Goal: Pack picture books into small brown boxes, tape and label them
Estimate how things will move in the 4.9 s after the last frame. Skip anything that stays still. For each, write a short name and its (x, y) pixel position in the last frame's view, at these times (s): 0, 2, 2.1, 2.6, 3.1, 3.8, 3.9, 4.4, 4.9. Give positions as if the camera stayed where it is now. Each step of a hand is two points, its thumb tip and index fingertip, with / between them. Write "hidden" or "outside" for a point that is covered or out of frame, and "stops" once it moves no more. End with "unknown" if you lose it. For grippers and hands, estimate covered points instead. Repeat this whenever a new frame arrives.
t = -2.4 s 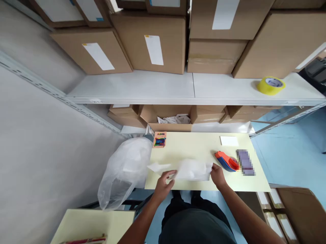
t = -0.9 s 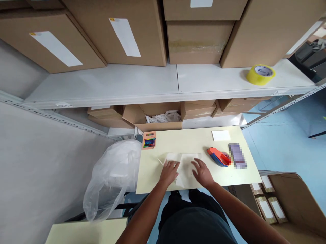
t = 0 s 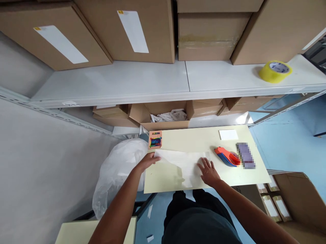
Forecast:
white foam wrapping sheet: (182, 167) (185, 163) (185, 163) (190, 177) (192, 175) (194, 171) (194, 170) (197, 177) (183, 165)
small pink picture book: (155, 140) (199, 166) (199, 166) (194, 164) (195, 162) (195, 161) (196, 160) (198, 165) (195, 164)
left hand: (161, 158)/(161, 158) (195, 170)/(192, 170) (195, 169)/(191, 170) (186, 159)/(187, 159) (187, 158)/(189, 156) (187, 160)/(190, 158) (189, 160)/(190, 157) (187, 161)/(191, 159) (187, 169)/(187, 167)

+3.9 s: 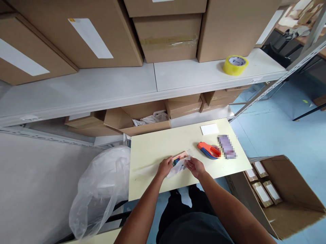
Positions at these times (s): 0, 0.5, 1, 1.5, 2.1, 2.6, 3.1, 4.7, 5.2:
white foam wrapping sheet: (177, 169) (180, 176) (166, 166) (166, 170) (180, 165) (179, 168) stops
small pink picture book: (179, 159) (180, 163) (179, 163) (177, 168) (178, 169) (178, 173) (179, 172) (183, 169) (180, 167)
left hand: (172, 160)/(174, 157) (170, 161)/(174, 158) (171, 169)/(172, 167) (176, 176)/(173, 174) (174, 177)/(174, 179) (171, 181)/(174, 183) (174, 185)/(176, 178) (183, 187)/(186, 181) (177, 191)/(181, 189)
right hand: (190, 156)/(191, 158) (196, 165)/(197, 166) (192, 173)/(196, 178) (192, 173)/(192, 175) (182, 186)/(178, 186) (181, 184)/(178, 185) (185, 171)/(186, 170) unknown

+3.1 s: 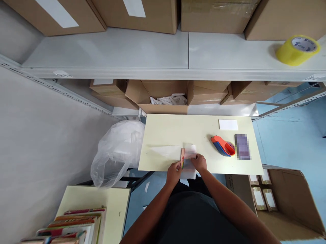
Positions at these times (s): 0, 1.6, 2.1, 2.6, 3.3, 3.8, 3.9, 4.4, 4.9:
left hand: (179, 168)/(182, 162) (188, 172)/(191, 168) (182, 174)/(186, 173) (188, 181)/(190, 164) (197, 163)/(195, 163) (193, 165)/(194, 160) (193, 166)/(193, 162) (190, 167)/(188, 163) (192, 169)/(190, 176)

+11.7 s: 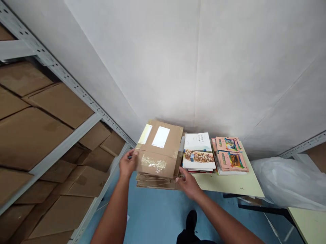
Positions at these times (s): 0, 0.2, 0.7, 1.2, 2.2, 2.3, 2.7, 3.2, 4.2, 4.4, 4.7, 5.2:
small brown cardboard box: (159, 149) (183, 150) outside outside outside outside outside outside outside outside outside outside
left hand: (137, 152)/(135, 150) (161, 152)/(156, 146) outside/(313, 205) outside outside outside outside outside outside outside outside outside
right hand: (176, 177)/(178, 166) (207, 181)/(206, 163) outside outside unknown

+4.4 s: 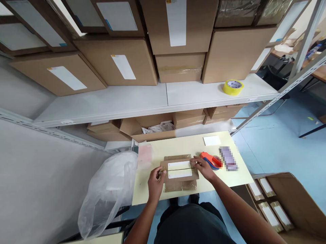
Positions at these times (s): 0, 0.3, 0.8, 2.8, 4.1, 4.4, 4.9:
orange and blue tape dispenser: (211, 161) (211, 161) (211, 161) (209, 158) (185, 165) stops
right hand: (195, 164)/(191, 162) (192, 166)/(192, 159) (193, 164)/(194, 157) (217, 165)/(217, 156) (192, 168)/(195, 167) stops

